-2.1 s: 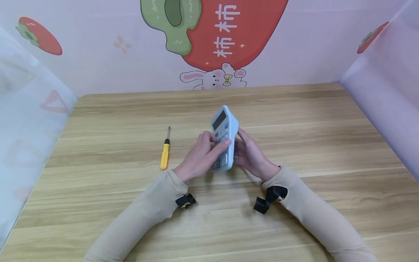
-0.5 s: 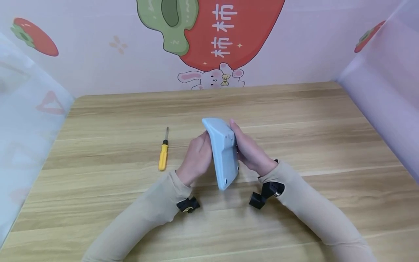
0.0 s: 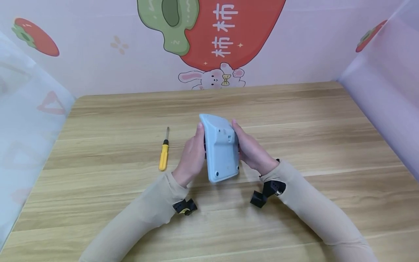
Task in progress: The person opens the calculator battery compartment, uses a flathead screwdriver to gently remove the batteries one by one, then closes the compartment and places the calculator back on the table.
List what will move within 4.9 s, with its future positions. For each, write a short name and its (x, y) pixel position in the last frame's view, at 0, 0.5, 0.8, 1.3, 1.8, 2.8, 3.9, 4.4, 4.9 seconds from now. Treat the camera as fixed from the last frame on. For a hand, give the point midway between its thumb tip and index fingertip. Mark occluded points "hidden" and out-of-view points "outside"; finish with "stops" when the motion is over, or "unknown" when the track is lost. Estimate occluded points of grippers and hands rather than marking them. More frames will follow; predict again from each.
small light blue battery cover: (225, 132) (223, 133) (218, 133) (216, 133) (214, 133) (214, 136) stops
left hand: (209, 129) (207, 127) (199, 124) (197, 127) (199, 132) (199, 138) (204, 141) (205, 142) (208, 144)
right hand: (229, 125) (232, 124) (232, 129) (232, 135) (231, 136) (234, 139) stops

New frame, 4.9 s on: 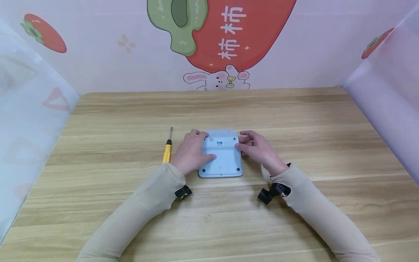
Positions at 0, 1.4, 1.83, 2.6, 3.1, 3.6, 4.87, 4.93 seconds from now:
small light blue battery cover: (219, 140) (219, 140) (218, 140) (220, 138) (218, 134) (218, 134) (244, 130) (245, 131)
right hand: (239, 140) (221, 143) (219, 143) (218, 139) (219, 133) (219, 134) (248, 130) (249, 130)

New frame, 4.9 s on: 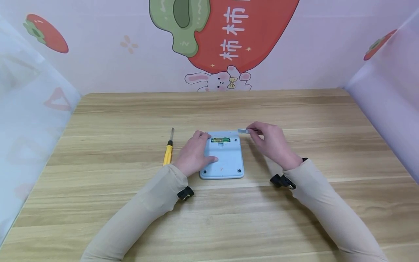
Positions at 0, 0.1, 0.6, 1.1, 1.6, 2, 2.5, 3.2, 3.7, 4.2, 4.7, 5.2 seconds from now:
small light blue battery cover: (245, 131) (246, 132) (255, 135) (259, 138) (262, 141) (261, 144) (262, 144) (266, 145) stops
right hand: (250, 131) (250, 131) (259, 135) (263, 137) (267, 142) (265, 146) (264, 150) (255, 145) (243, 145) (233, 149) stops

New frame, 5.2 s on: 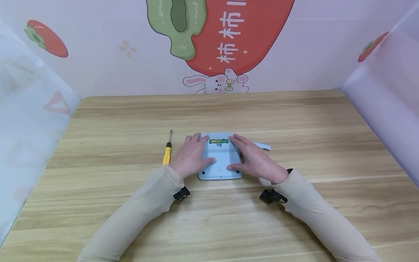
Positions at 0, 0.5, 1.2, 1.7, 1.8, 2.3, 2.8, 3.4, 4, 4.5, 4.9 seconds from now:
yellow-handled screwdriver: (168, 151) (168, 151) (168, 151) (169, 148) (170, 146) (179, 143) (191, 144) (194, 144) (196, 140) (207, 138) (201, 139)
left hand: (211, 148) (193, 148) (169, 148) (170, 145) (170, 145) (177, 145) (188, 146) (190, 146) (192, 146) (201, 146) (203, 144)

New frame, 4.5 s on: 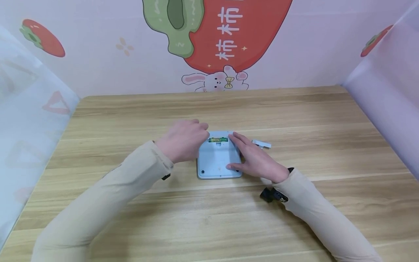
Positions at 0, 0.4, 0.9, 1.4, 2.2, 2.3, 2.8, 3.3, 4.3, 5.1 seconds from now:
yellow-handled screwdriver: (206, 138) (199, 137) (191, 137) (191, 142) (204, 142) (203, 142) (205, 140) (207, 137) (209, 139) (185, 135)
green and gold battery: (218, 140) (218, 140) (218, 140) (218, 140) (218, 140) (218, 140) (218, 139) (218, 137) (213, 93) (213, 93)
left hand: (199, 145) (201, 144) (190, 142) (189, 145) (198, 147) (198, 148) (202, 148) (206, 148) (204, 149) (186, 143)

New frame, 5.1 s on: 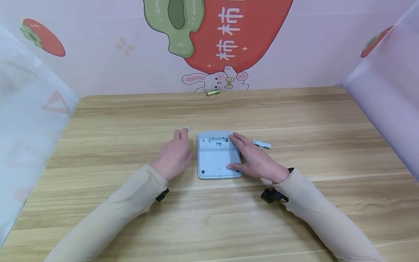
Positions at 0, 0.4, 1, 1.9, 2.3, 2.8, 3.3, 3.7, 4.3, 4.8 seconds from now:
yellow-handled screwdriver: (187, 135) (182, 134) (174, 136) (165, 156) stops
left hand: (186, 142) (182, 142) (173, 144) (168, 148) (169, 148) (170, 146) (191, 141) (200, 145) (208, 149) (211, 150)

